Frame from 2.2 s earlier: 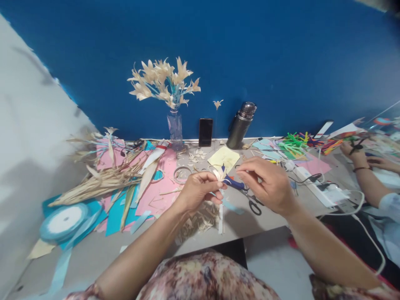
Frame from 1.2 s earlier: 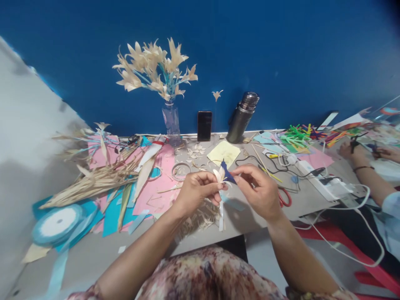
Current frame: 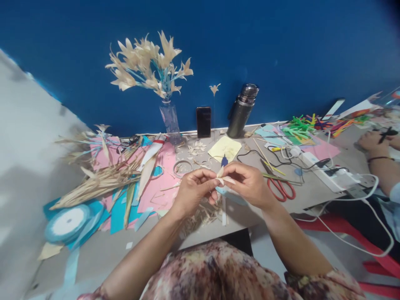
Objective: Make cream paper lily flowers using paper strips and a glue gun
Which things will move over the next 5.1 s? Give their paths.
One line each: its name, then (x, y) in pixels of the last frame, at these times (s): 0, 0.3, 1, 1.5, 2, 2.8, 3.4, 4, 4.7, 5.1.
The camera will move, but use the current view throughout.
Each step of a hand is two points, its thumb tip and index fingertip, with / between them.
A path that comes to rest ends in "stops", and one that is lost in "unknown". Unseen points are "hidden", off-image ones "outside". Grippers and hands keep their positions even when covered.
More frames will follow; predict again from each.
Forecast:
cream paper lily flower: (221, 178) (220, 179) (223, 181) (223, 179) (219, 178) (215, 175) (213, 172) (210, 172) (216, 177) (218, 181)
left hand: (224, 181)/(218, 180) (222, 180)/(216, 181) (226, 187)/(219, 185) (227, 185)/(218, 187) (221, 183)/(215, 185) (216, 180)/(212, 181) (213, 178)/(210, 181) (211, 177)/(206, 179) (222, 183)/(215, 186) (223, 195)/(217, 189)
right hand: (220, 179)/(222, 181) (223, 179)/(223, 179) (224, 180)/(220, 177) (221, 185)/(222, 183) (218, 187)/(221, 183) (217, 174)/(219, 184) (215, 173)/(217, 182) (210, 178)/(212, 176) (219, 178)/(220, 182) (220, 181)/(223, 188)

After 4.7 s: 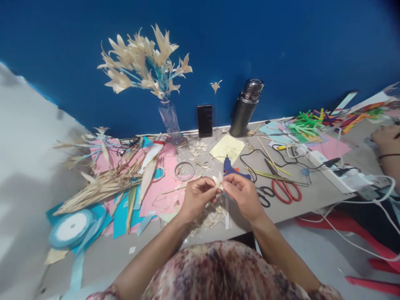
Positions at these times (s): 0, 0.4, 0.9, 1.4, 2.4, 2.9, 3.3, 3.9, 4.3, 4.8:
cream paper lily flower: (219, 182) (221, 187) (220, 187) (215, 179) (192, 179) (186, 180) (186, 183) (188, 184) (189, 181) (187, 179)
left hand: (224, 189)/(217, 192) (226, 202)/(220, 195) (224, 194)/(219, 194) (218, 184)/(213, 186) (187, 184)/(189, 184) (179, 183)/(182, 183) (185, 184)/(183, 186) (191, 186)/(188, 187) (189, 184)/(186, 186) (186, 181)/(182, 186)
right hand: (222, 183)/(222, 187) (223, 186)/(226, 193) (225, 180)/(224, 187) (220, 185)/(220, 191) (228, 181)/(228, 185) (218, 186)/(219, 191) (195, 188)/(195, 187) (192, 189)/(185, 193) (206, 181)/(203, 184) (210, 148)/(209, 150)

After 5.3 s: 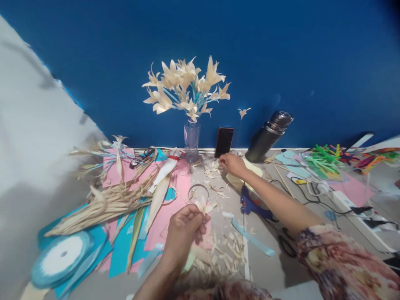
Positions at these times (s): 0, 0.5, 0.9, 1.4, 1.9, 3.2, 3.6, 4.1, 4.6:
cream paper lily flower: (205, 206) (204, 207) (204, 210) (208, 213) (230, 212) (228, 172) (230, 167) (239, 165) (243, 166)
blue hot glue gun: (250, 205) (250, 205) (250, 205) (250, 205) (250, 205) (251, 202) (250, 200) (283, 196) (284, 199)
small cream paper petal: hidden (212, 163) (219, 172) (222, 214) (237, 218) (233, 184) (237, 180) (247, 182) (252, 181)
left hand: (207, 214)/(199, 218) (205, 213)/(198, 218) (206, 212)/(200, 216) (218, 223)/(211, 219) (243, 224)/(229, 222) (232, 179)/(221, 180) (237, 170)/(230, 169) (242, 171)/(237, 170) (249, 173)/(243, 173)
right hand: (221, 163)/(219, 163) (214, 164)/(213, 165) (219, 175)/(218, 171) (222, 223)/(224, 209) (242, 223)/(241, 220) (258, 213)/(254, 200) (254, 209)/(251, 199) (280, 207)/(273, 203) (280, 210)/(275, 211)

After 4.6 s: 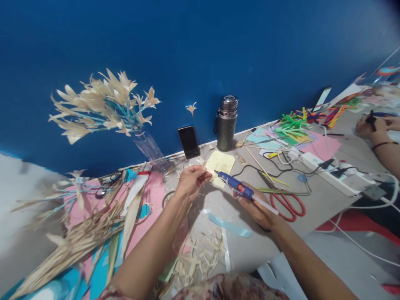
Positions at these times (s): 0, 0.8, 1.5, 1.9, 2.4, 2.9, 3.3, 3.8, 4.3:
cream paper lily flower: (201, 163) (200, 163) (196, 161) (193, 159) (201, 172) (197, 193) (212, 225) (211, 241) (212, 249)
blue hot glue gun: (236, 185) (232, 190) (231, 191) (227, 192) (212, 205) stops
small cream paper petal: (213, 175) (211, 173) (209, 176) (207, 176) (210, 183) (203, 202) (206, 230) hidden hidden
left hand: (209, 168)/(202, 170) (208, 166)/(201, 170) (204, 165)/(196, 170) (201, 164)/(192, 168) (209, 180)/(202, 181) (203, 204)/(197, 208) (207, 230)/(211, 233) (205, 239)/(208, 241) (205, 247)/(210, 249)
right hand: (238, 196)/(236, 198) (234, 204)/(230, 194) (235, 203)/(229, 195) (231, 200)/(227, 195) (234, 178)/(230, 182) (214, 189)/(215, 191) (215, 197)/(217, 191) (210, 233)/(210, 228) (210, 242)/(206, 240)

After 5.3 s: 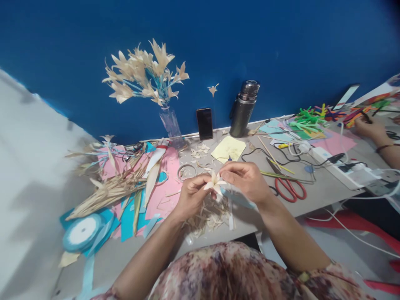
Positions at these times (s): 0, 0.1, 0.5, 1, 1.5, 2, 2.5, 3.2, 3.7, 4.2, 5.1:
cream paper lily flower: (215, 183) (215, 183) (211, 182) (208, 182) (204, 180) (208, 180) (219, 183) (210, 192) (199, 175) (195, 170) (186, 171)
left hand: (218, 185)/(218, 191) (218, 185)/(217, 191) (213, 180)/(212, 186) (212, 185)/(210, 187) (207, 179)/(205, 183) (207, 180)/(208, 180) (213, 186)/(215, 185) (204, 190)/(209, 191) (195, 180)/(199, 185) (194, 171)/(195, 178) (183, 172)/(186, 178)
right hand: (220, 175)/(218, 179) (217, 176)/(219, 182) (215, 175)/(219, 182) (213, 176)/(215, 184) (217, 174)/(215, 180) (209, 176)/(212, 183) (220, 178)/(223, 188) (213, 186)/(216, 195) (204, 170)/(207, 182) (195, 167)/(199, 172) (237, 201)/(237, 203)

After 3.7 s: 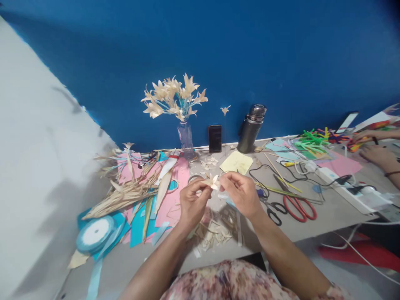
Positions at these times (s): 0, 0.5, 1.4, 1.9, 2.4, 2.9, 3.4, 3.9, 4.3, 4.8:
cream paper lily flower: (214, 183) (211, 179) (200, 179) (208, 179) (207, 177) (219, 183) (218, 186) (217, 186) (215, 184) (216, 183)
left hand: (210, 188)/(213, 193) (210, 179)/(210, 186) (198, 180)/(200, 186) (205, 183)/(206, 186) (209, 182)/(208, 187) (215, 188)/(214, 191) stops
right hand: (221, 179)/(222, 190) (211, 176)/(214, 181) (248, 213)/(247, 215) (256, 224)/(253, 224) (257, 225)/(255, 224) (233, 186)/(231, 188) (221, 182)/(221, 185) (222, 181)/(222, 186) (223, 183)/(222, 186) (216, 191)/(216, 189)

